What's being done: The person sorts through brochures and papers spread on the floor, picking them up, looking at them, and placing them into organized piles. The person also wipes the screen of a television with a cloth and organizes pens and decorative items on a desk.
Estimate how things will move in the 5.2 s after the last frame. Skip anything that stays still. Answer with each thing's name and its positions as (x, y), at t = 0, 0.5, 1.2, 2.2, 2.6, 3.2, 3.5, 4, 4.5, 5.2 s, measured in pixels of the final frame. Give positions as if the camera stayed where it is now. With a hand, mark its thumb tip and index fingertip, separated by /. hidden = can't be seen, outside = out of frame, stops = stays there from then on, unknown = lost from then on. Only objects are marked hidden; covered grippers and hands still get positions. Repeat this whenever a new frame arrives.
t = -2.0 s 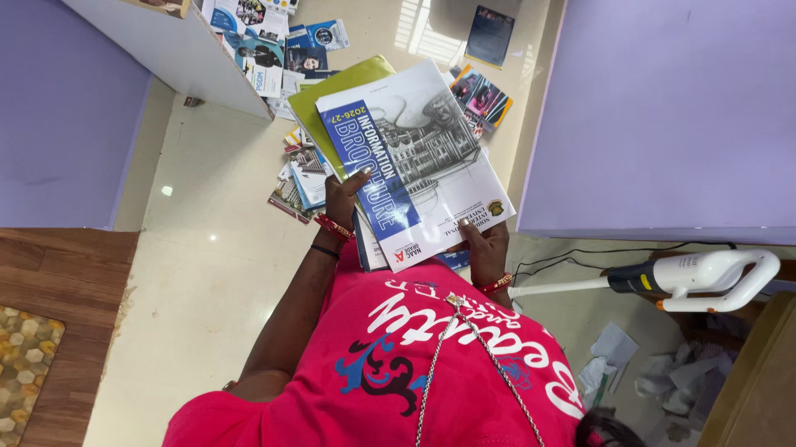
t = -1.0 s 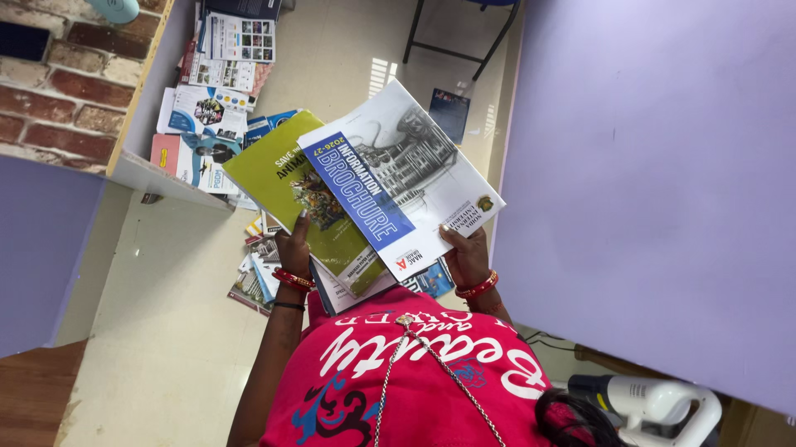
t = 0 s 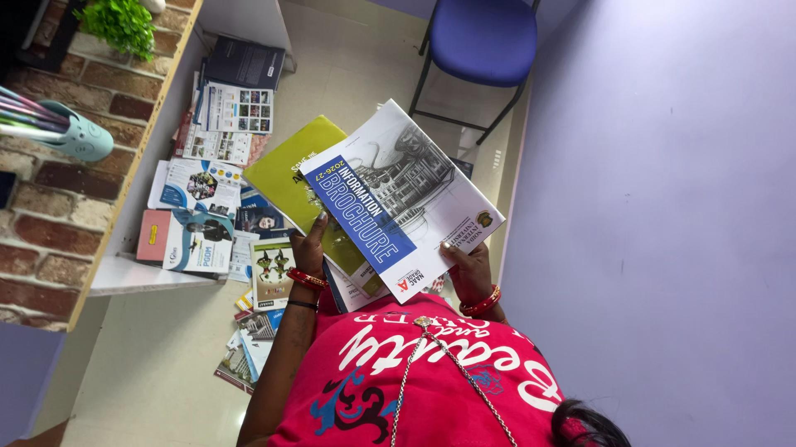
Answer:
white and blue information brochure: (402, 200) (408, 195) (364, 209) (365, 205) (361, 214) (353, 235) (353, 247) (362, 228) (393, 181) (396, 132)
green Save the Animals notebook: (302, 180) (306, 166) (267, 198) (277, 207) (281, 226) (295, 256) (317, 285) (350, 282) (367, 264) (430, 254)
PGDM lighthouse brochure: (352, 292) (364, 290) (354, 302) (373, 294) (381, 297) (393, 303) (400, 322) (413, 325) (392, 250) (448, 233)
left hand: (321, 216)/(322, 212) (334, 208)/(337, 207) (308, 236)/(307, 230) (323, 233)/(327, 230) (325, 243)/(330, 238) (330, 263)/(338, 258) (336, 288)/(344, 284) (361, 294)/(364, 293) (374, 283)/(375, 282) (441, 272)/(439, 273)
right hand: (447, 245)/(447, 237) (458, 245)/(456, 237) (435, 240)/(429, 231) (445, 217)/(440, 204) (438, 220)/(433, 209) (421, 224)/(417, 215) (417, 233)/(413, 220) (420, 216)/(417, 206) (446, 182)/(445, 173) (432, 125)/(432, 115)

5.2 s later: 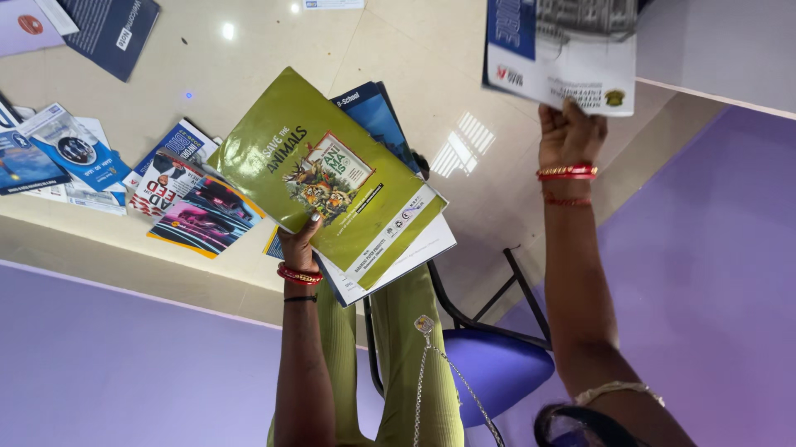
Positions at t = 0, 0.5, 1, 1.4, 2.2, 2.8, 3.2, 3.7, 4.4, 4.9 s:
white and blue information brochure: (562, 31) hidden hidden hidden hidden hidden hidden (435, 39) stops
green Save the Animals notebook: (323, 174) (335, 162) (328, 159) (325, 158) (324, 165) (344, 160) (454, 58) hidden hidden hidden
PGDM lighthouse brochure: (379, 186) (377, 152) (373, 145) (365, 135) (353, 115) (328, 144) (311, 163) (327, 172) (330, 169) (329, 164)
left hand: (316, 218)/(304, 207) (329, 201)/(321, 197) (334, 199)/(329, 196) (329, 195)/(327, 196) (314, 199)/(321, 206) (313, 212)/(318, 196) (329, 200)/(319, 192) (336, 204)/(328, 195) (323, 197)/(273, 196) (305, 198)/(305, 192)

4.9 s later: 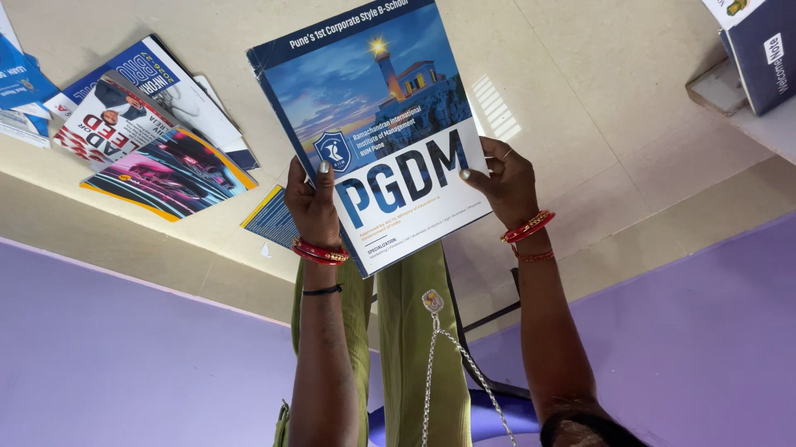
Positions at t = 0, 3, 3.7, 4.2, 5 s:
dark blue MBA brochure: hidden (338, 87) (295, 96) hidden hidden
left hand: (324, 166)/(324, 155) (337, 170)/(297, 141) (320, 173)/(285, 144) (307, 177)/(306, 142) (327, 219)/(330, 184)
right hand: (461, 171)/(471, 142) outside (480, 160)/(484, 108) unknown

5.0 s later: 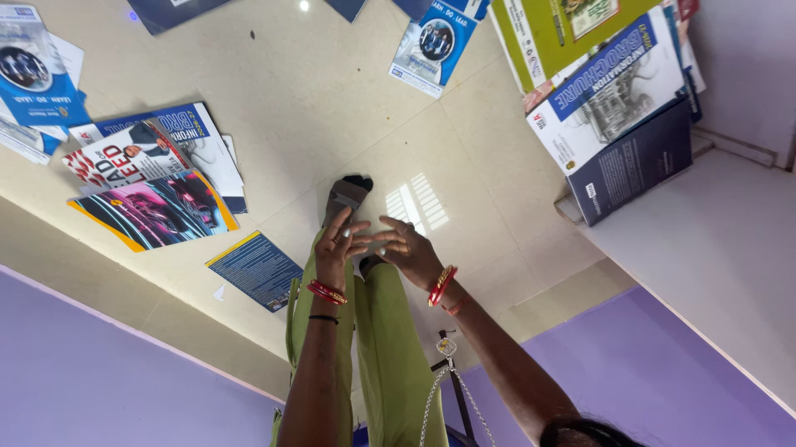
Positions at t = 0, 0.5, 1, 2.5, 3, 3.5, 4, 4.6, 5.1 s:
left hand: (349, 229)/(348, 210) (448, 403)/(449, 346) outside outside outside outside outside outside unknown
right hand: (381, 249)/(384, 216) (482, 433)/(485, 368) outside outside outside outside outside unknown

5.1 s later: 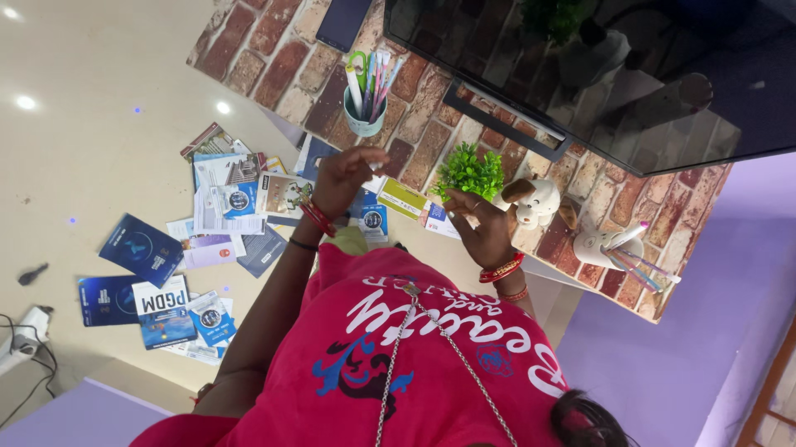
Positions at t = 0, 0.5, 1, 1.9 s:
fluffy pale pink cloth: hidden outside outside (486, 128)
left hand: (370, 166)/(381, 152) (380, 26)/(385, 10) (386, 4)/outside (437, 188)/(462, 166)
right hand: (452, 214)/(451, 188) (480, 188)/(487, 165) (501, 205)/(513, 186) (441, 190)/(472, 145)

